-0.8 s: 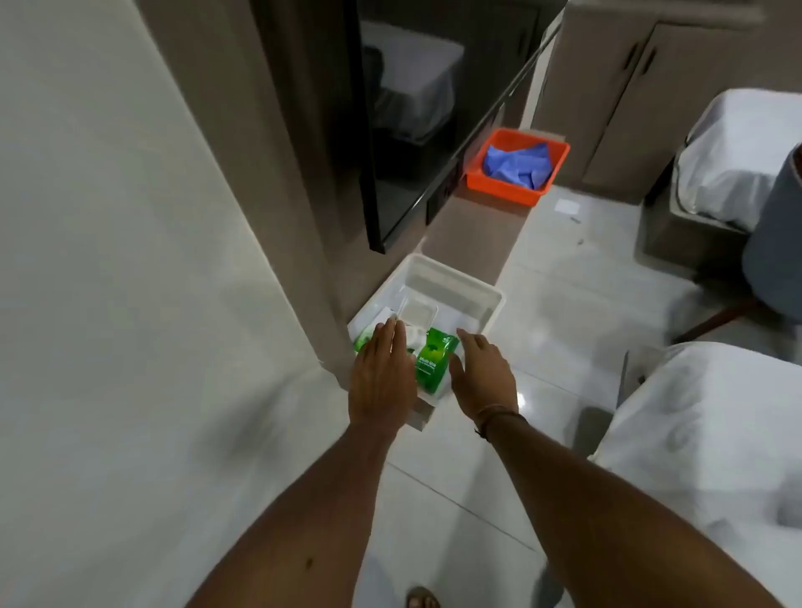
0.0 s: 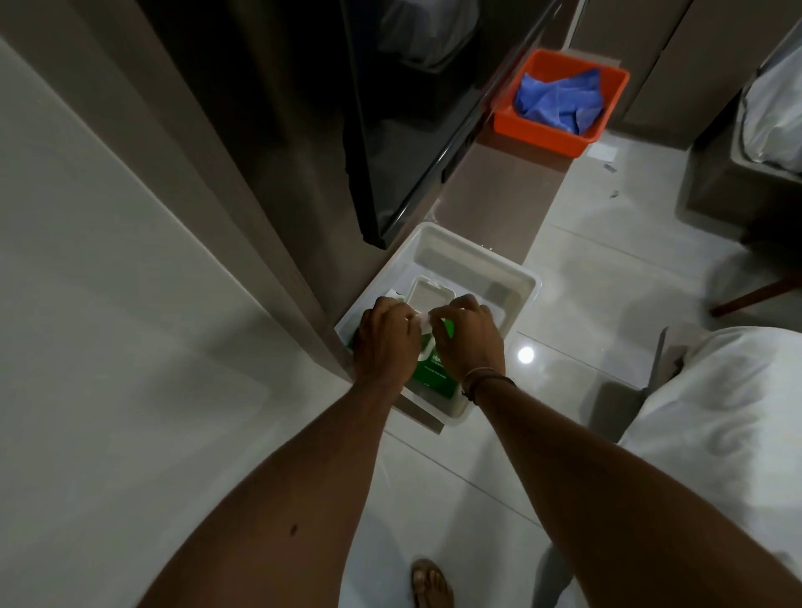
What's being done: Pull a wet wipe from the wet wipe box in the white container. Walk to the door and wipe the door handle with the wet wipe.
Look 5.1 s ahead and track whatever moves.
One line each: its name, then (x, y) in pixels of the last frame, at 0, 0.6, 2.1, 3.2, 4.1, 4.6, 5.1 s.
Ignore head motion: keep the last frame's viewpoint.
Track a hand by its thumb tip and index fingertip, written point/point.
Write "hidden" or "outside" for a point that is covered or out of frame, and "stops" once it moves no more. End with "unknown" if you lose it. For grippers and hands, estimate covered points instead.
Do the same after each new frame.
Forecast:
white wet wipe: (424, 323) (258, 584) hidden hidden hidden hidden hidden
left hand: (416, 311)/(407, 314) (221, 597)/(245, 577) unknown
right hand: (432, 321)/(432, 317) (295, 544)/(269, 548) unknown

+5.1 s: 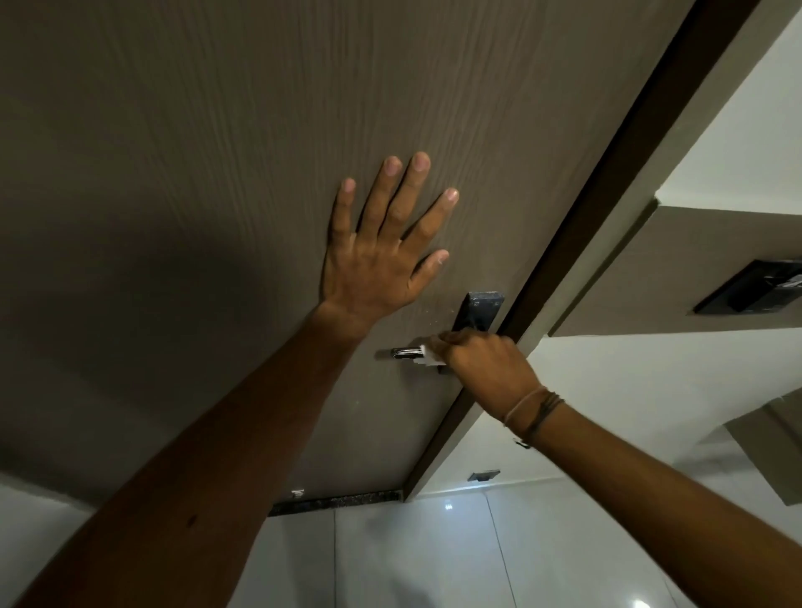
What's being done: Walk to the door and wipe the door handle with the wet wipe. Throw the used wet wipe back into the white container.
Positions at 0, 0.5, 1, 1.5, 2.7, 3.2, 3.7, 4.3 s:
white wet wipe: (429, 357) (425, 356) (388, 357) (464, 336) (389, 349) (421, 403) (773, 501) outside
left hand: (443, 244)/(440, 183) (440, 241)/(440, 181) (438, 240)/(435, 182) (442, 245)/(440, 185) (437, 244)/(432, 182) (465, 282)/(460, 250) (793, 504)/(789, 483) outside
right hand: (452, 363)/(431, 335) (448, 349)/(428, 325) (412, 361)/(398, 339) (477, 368)/(475, 331) (392, 353)/(374, 342) (437, 399)/(426, 434) (767, 499)/(758, 505) outside

